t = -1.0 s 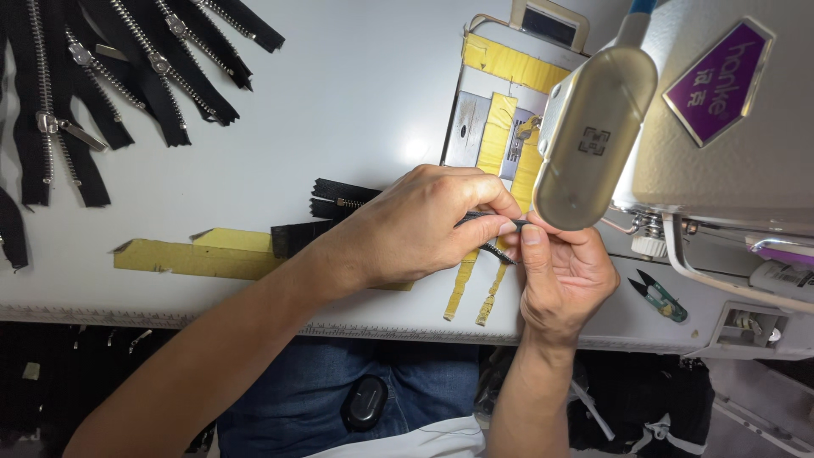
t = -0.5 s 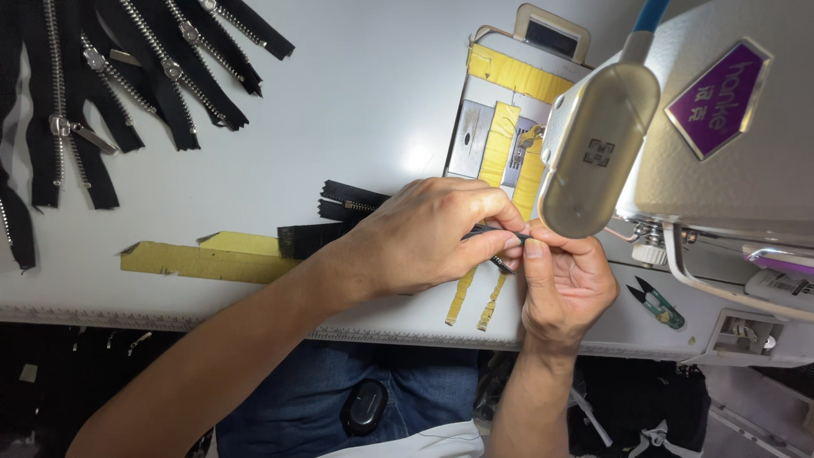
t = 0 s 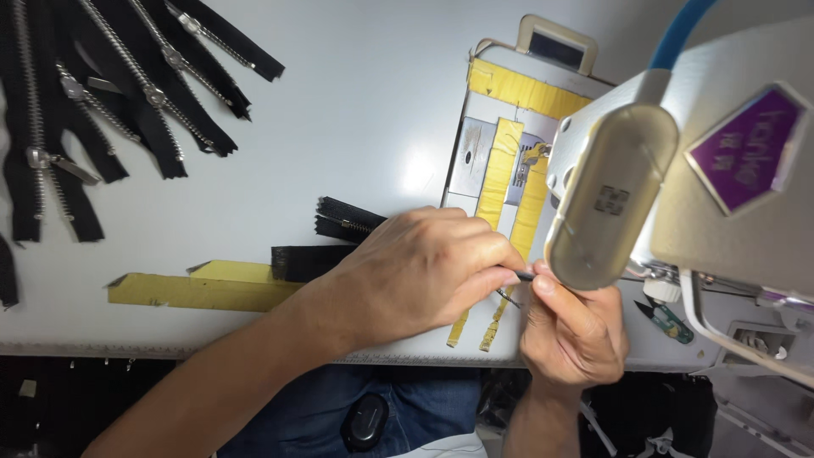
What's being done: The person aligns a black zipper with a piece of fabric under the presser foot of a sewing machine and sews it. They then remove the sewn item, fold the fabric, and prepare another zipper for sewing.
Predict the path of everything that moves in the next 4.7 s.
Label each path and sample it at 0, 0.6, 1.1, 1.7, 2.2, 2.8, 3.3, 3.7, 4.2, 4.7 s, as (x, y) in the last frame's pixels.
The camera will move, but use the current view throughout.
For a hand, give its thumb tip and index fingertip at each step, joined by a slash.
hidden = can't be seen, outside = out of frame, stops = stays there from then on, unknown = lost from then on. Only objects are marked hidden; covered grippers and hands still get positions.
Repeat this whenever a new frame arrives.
black zipper with black fabric strip: (361, 234) (361, 233) (362, 231) (360, 226) (376, 227) (342, 237) (367, 172) (364, 163) (371, 168) (367, 162)
left hand: (517, 280)/(512, 273) (509, 284)/(499, 279) (508, 279)/(473, 283) (512, 277)/(503, 272) (504, 274)/(490, 274) (497, 254)/(482, 253) (483, 180)/(479, 181) (467, 169)/(473, 177) (492, 170)/(484, 176) (506, 164)/(486, 164)
right hand: (536, 277)/(545, 283) (540, 283)/(543, 282) (526, 292)/(546, 267) (534, 285)/(535, 275) (541, 294)/(544, 273) (518, 265)/(514, 275) (525, 208)/(500, 250) (534, 217)/(506, 246) (537, 234)/(534, 282) (563, 226)/(549, 257)

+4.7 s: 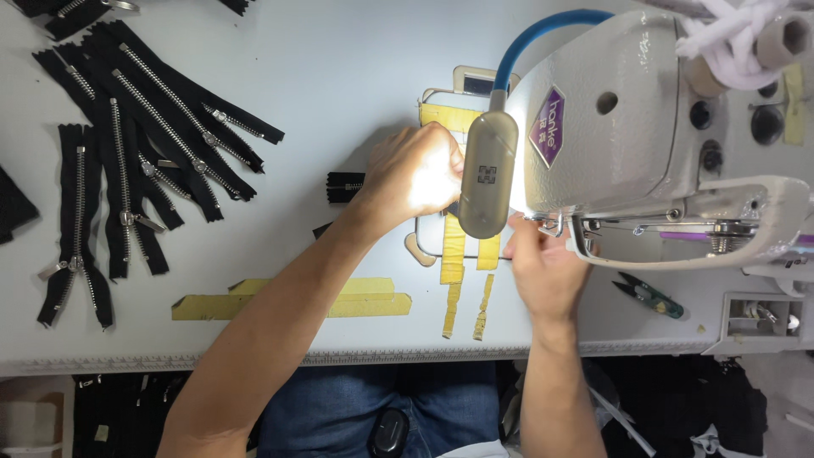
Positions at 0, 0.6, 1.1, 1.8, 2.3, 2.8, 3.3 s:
black zipper with black fabric strip: (355, 190) (354, 184) (353, 183) (381, 209) (396, 233) (463, 278) (465, 273)
left hand: (460, 174)/(449, 178) (457, 171)/(458, 176) (453, 169)/(463, 178) (459, 221)/(452, 223) (361, 314)/(365, 298) (463, 250)/(445, 226) (472, 245)/(452, 253)
right hand: (519, 216)/(509, 241) (531, 216)/(524, 213) (538, 209)/(518, 221) (509, 252)/(517, 226) (456, 282)/(461, 265) (471, 348)/(483, 331) (494, 329)/(498, 312)

